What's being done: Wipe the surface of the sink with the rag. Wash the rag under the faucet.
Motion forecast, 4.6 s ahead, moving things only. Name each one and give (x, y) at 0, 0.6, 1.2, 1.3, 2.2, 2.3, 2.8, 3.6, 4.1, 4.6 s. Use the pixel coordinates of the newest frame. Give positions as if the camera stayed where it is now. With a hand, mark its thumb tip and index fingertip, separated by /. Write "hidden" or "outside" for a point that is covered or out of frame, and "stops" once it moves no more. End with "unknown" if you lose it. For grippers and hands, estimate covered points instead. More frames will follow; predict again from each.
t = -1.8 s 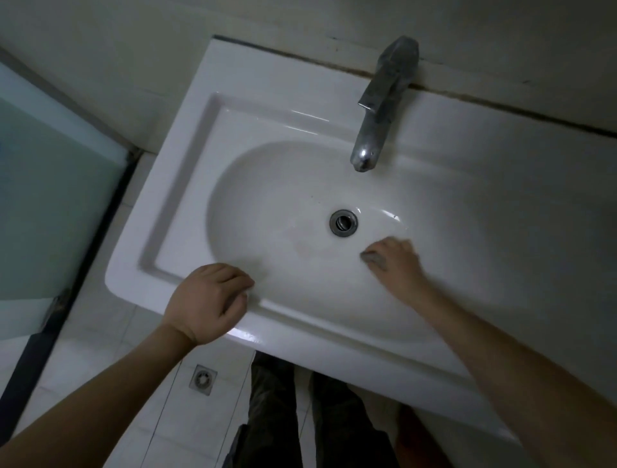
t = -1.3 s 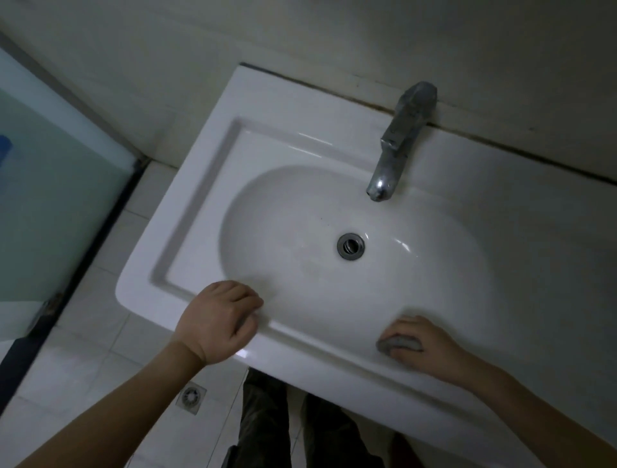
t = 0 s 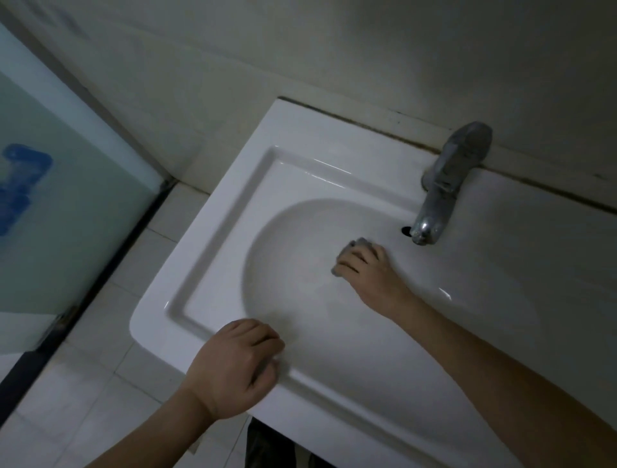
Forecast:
gray rag: (353, 250) (425, 359) (421, 323) (418, 313) (404, 271) (409, 264) (403, 275) (368, 260) (431, 286) (395, 260)
left hand: (272, 364)/(280, 354) (272, 364)/(278, 357) (290, 336)/(299, 326) (338, 270)/(346, 267) (418, 218)/(415, 222) (426, 289)/(419, 266) (416, 257)/(411, 252) (364, 225)/(363, 242) (400, 243)/(413, 258) (391, 228)/(394, 259)
right hand: (357, 275)/(340, 271) (413, 358)/(411, 362) (420, 291)/(426, 326) (416, 283)/(418, 318) (409, 246)/(402, 250) (416, 247)/(402, 244) (409, 250)/(401, 246) (385, 246)/(375, 249) (475, 267)/(461, 285) (384, 243)/(377, 258)

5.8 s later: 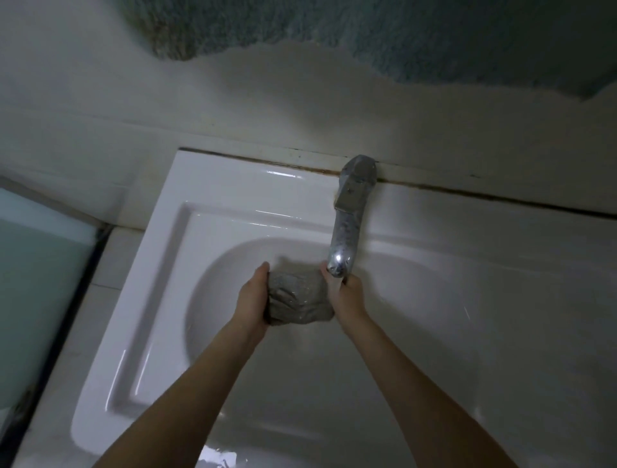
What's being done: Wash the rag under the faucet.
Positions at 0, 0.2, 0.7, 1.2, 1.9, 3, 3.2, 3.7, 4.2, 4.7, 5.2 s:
gray rag: (298, 296) (323, 304) (308, 301) (332, 307) (326, 304) (338, 305) (352, 323) (325, 423) (291, 391) (314, 396) (322, 374)
left hand: (270, 263)/(291, 278) (290, 267)/(309, 283) (276, 268)/(293, 281) (311, 268)/(329, 282) (312, 266)/(318, 287) (333, 244)/(349, 204) (330, 255)/(344, 218) (377, 359)/(378, 372) (333, 338)/(321, 324) (342, 318)/(337, 317) (320, 312)/(334, 290)
right hand: (324, 272)/(323, 288) (352, 279)/(347, 297) (331, 282)/(339, 303) (355, 277)/(356, 297) (344, 278)/(340, 300) (349, 284)/(343, 291) (353, 304)/(342, 305) (277, 423)/(271, 392) (266, 390)/(266, 383) (306, 360)/(296, 343) (371, 321)/(325, 352)

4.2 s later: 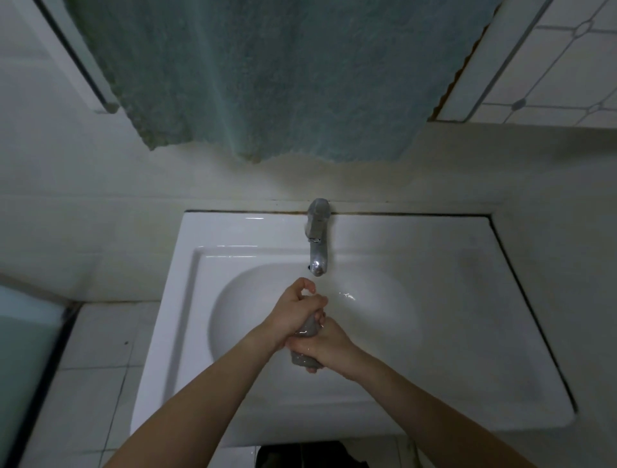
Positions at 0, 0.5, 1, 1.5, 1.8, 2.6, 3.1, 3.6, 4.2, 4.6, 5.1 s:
gray rag: (307, 340) (321, 335) (324, 322) (313, 337) (326, 324) (323, 332) (322, 323) (336, 303) (322, 310) (334, 296) (341, 301)
left hand: (325, 302)/(317, 295) (328, 287)/(325, 287) (315, 284)/(321, 269) (303, 315)/(314, 306) (329, 289)/(323, 287) (330, 286)/(328, 308) (318, 294)/(319, 307) (337, 284)/(321, 284) (327, 298)/(317, 283) (329, 307)/(321, 274) (344, 306)/(343, 292)
right hand: (290, 343)/(290, 338) (313, 311)/(304, 308) (345, 287)/(322, 310) (324, 304)/(315, 333) (325, 299)/(314, 309) (340, 311)/(325, 333) (338, 304)/(324, 328) (349, 286)/(344, 294) (339, 297)/(334, 296) (359, 285)/(344, 280) (346, 296)/(338, 285)

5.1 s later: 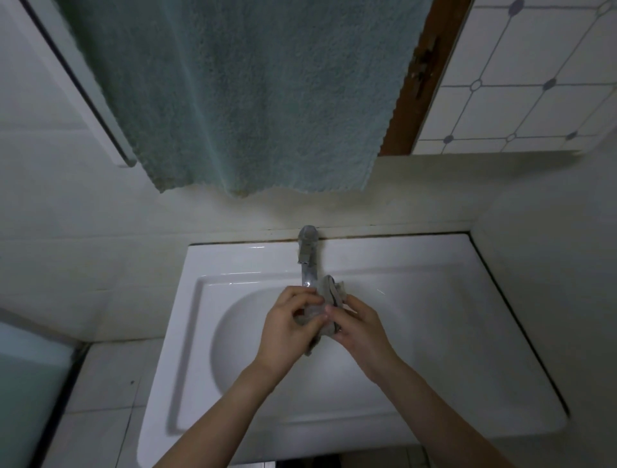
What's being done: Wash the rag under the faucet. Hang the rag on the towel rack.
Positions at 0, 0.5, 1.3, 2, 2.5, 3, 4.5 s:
gray rag: (323, 311) (318, 325) (312, 324) (313, 326) (311, 313) (337, 375) outside
left hand: (326, 315)/(325, 303) (285, 281)/(288, 294) (295, 288)/(296, 297) (309, 295)/(316, 291) (283, 274)/(291, 272) (277, 355)/(285, 358) unknown
right hand: (327, 306)/(321, 297) (347, 321)/(333, 311) (329, 304)/(332, 319) (336, 320)/(336, 310) (337, 292)/(337, 297) (339, 349)/(342, 359) outside

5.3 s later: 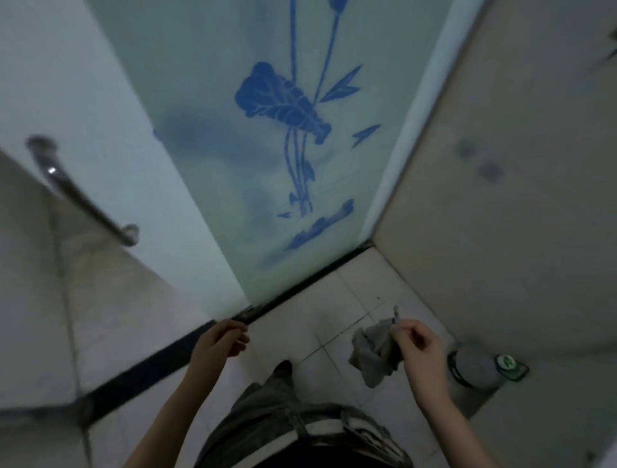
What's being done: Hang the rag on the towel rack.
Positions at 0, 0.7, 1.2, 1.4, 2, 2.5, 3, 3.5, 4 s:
gray rag: (375, 351) (544, 222) outside outside outside outside outside outside outside
left hand: (235, 332)/(247, 335) (467, 186)/(470, 191) outside outside unknown
right hand: (395, 328)/(391, 338) (568, 201)/(573, 200) outside outside unknown

